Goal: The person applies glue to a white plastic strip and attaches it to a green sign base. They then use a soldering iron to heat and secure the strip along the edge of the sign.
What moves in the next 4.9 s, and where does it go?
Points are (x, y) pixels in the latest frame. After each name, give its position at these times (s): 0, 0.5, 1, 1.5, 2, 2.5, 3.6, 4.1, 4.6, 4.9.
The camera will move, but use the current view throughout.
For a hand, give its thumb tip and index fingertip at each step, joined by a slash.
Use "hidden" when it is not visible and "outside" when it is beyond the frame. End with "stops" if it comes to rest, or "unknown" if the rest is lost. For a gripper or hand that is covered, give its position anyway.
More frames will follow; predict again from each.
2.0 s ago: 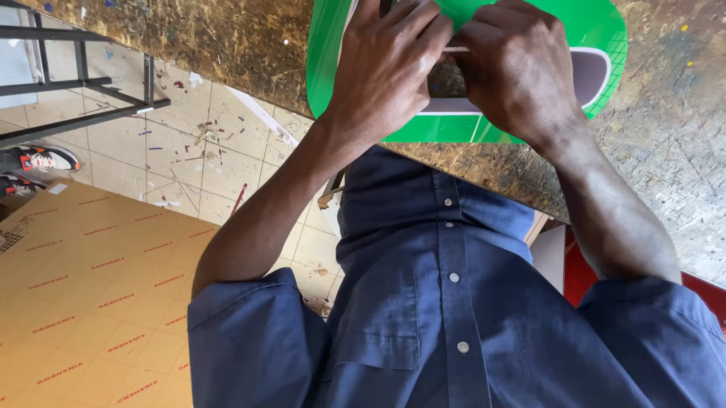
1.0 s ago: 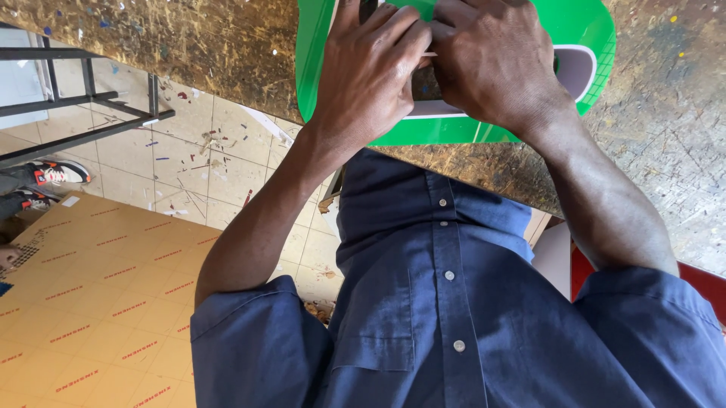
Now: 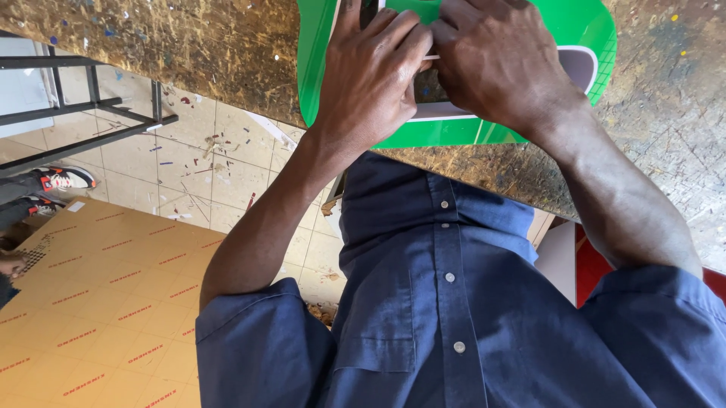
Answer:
green sign base with white plastic edging strips: (429, 57) (427, 56) (437, 47) (418, 27) (403, 23) (382, 21) (389, 11) (391, 10) (388, 9) (391, 0)
small translucent white glue bottle: hidden hidden hidden outside outside outside outside outside outside (560, 6)
left hand: (406, 52)/(410, 59) (423, 48)/(411, 58) (390, 59)/(409, 58) (394, 55)/(408, 60) (389, 59)/(409, 63) (391, 65)/(411, 66) (387, 60)/(409, 63) (392, 58)/(411, 62) (390, 55)/(412, 62) (387, 48)/(411, 60)
right hand: (445, 47)/(457, 55) (443, 42)/(457, 63) (441, 67)/(453, 6) outside outside outside outside outside outside outside

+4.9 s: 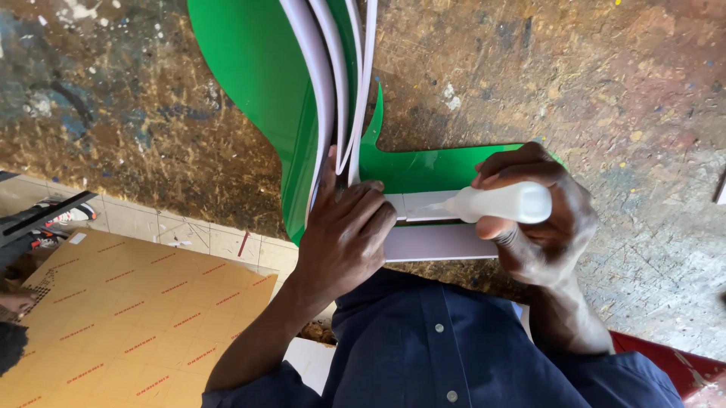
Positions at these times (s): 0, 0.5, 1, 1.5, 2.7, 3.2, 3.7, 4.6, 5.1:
green sign base with white plastic edging strips: (363, 168) (365, 160) (365, 158) (366, 168) (394, 195) (400, 203) (401, 211) (409, 213) (409, 209)
small translucent white glue bottle: (507, 203) (486, 206) (472, 205) (503, 180) hidden hidden hidden hidden hidden
left hand: (361, 210)/(383, 220) (365, 205)/(384, 217) (372, 203)/(384, 217) (369, 207)/(384, 222) (374, 200)/(380, 219) (381, 202)/(378, 222) (379, 209)/(378, 228) (380, 207)/(389, 219) (382, 200)/(401, 198)
right hand: (484, 229)/(497, 185) (461, 223)/(473, 186) (443, 224)/(458, 184) (481, 190)/(527, 168) (419, 208)/(419, 211) (430, 206)/(421, 214) (433, 208)/(418, 213) (435, 205)/(415, 213) (430, 197)/(417, 203)

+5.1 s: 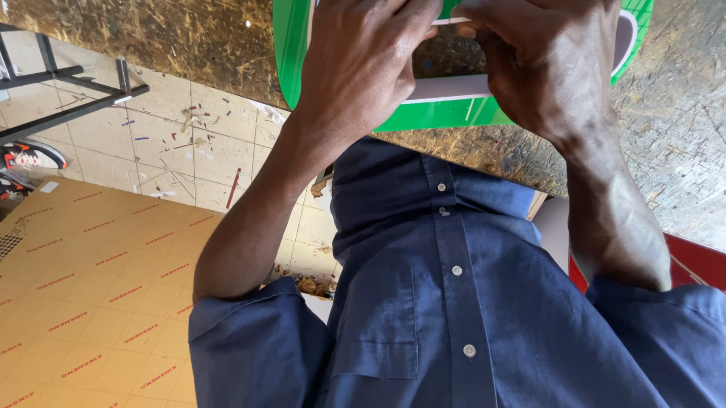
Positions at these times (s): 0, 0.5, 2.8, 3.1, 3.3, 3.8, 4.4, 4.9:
green sign base with white plastic edging strips: (442, 28) (446, 29) outside outside outside outside outside outside
left hand: (406, 19)/outside (404, 19)/(435, 4) (393, 26)/(421, 36) (397, 24)/(428, 27) (397, 18)/(426, 22) (397, 11)/outside (393, 26)/(435, 6) (422, 23)/outside
right hand: (470, 14)/(454, 18) (482, 12)/(451, 18) outside unknown

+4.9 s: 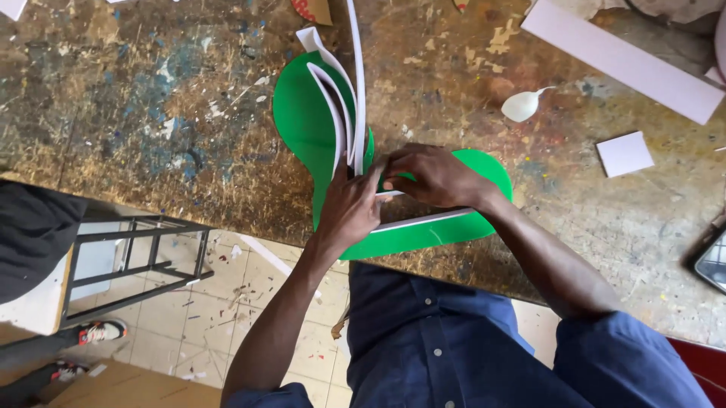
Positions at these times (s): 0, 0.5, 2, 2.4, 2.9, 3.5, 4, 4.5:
small translucent white glue bottle: (522, 105) (522, 105) (522, 105) (522, 105) (522, 105) (477, 150) (415, 167) (410, 174)
left hand: (382, 195)/(389, 152) (372, 200)/(394, 162) (358, 197)/(369, 194) (361, 200)/(370, 201) (360, 197)/(371, 199) (357, 199)/(379, 178) (362, 198)/(375, 181) (362, 191)/(375, 182)
right hand: (391, 184)/(389, 189) (388, 193)/(386, 194) (385, 198)/(386, 197) (387, 198)/(388, 200) (531, 126)/(553, 126) (474, 157)/(478, 138) (402, 171)/(415, 159) (403, 177)/(406, 164)

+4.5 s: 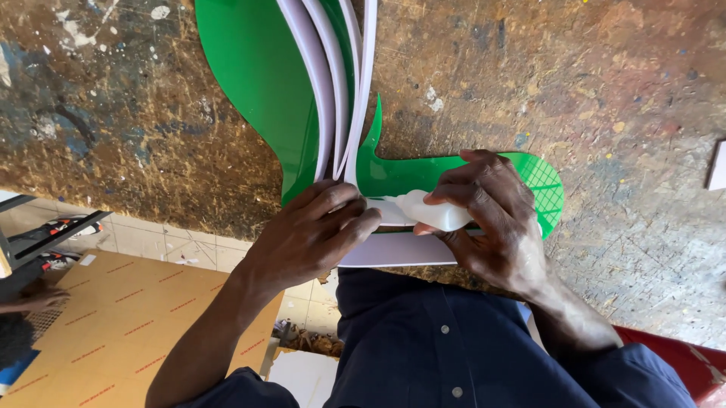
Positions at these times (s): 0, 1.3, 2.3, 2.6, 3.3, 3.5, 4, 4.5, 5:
green sign base with white plastic edging strips: (361, 176) (357, 176) (396, 189) (397, 190) (390, 187) (394, 189) (394, 190) (395, 188) (400, 185)
small translucent white glue bottle: (434, 210) (473, 189) (720, 120) stops
left hand: (357, 213)/(377, 212) (343, 212)/(362, 222) (391, 209)/(406, 216) (394, 207)/(392, 203) (376, 195)/(406, 190) (369, 195)/(402, 190) (367, 192)/(389, 201) stops
right hand: (423, 209)/(431, 199) (462, 215)/(473, 176) (655, 218)/(695, 231) (426, 222)/(420, 217) (419, 216)/(419, 216) (413, 222)/(413, 214) (410, 227)/(414, 223) (414, 225)/(415, 220) (414, 221)/(411, 218)

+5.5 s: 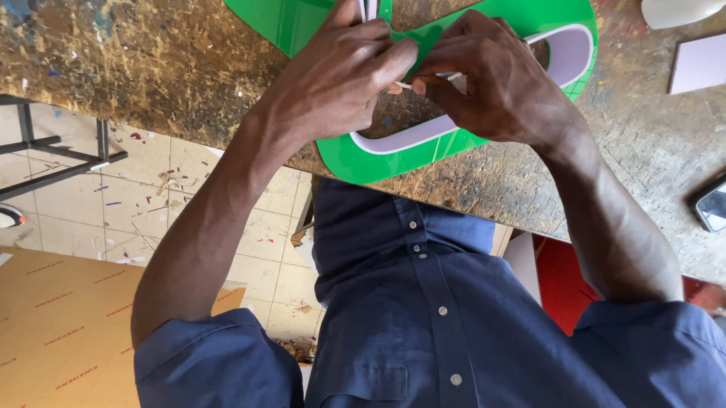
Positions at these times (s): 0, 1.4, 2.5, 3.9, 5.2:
green sign base with white plastic edging strips: (408, 54) (408, 58) (414, 77) (430, 76) (424, 71)
left hand: (370, 66)/(394, 66) (360, 72)/(386, 69) (416, 97)/(412, 96) (408, 84)/(434, 8) (415, 50)/(434, 13)
right hand: (414, 80)/(424, 92) (417, 94)/(398, 80) (438, 108)/(455, 106) (453, 101)/(453, 96) (445, 102)/(437, 90)

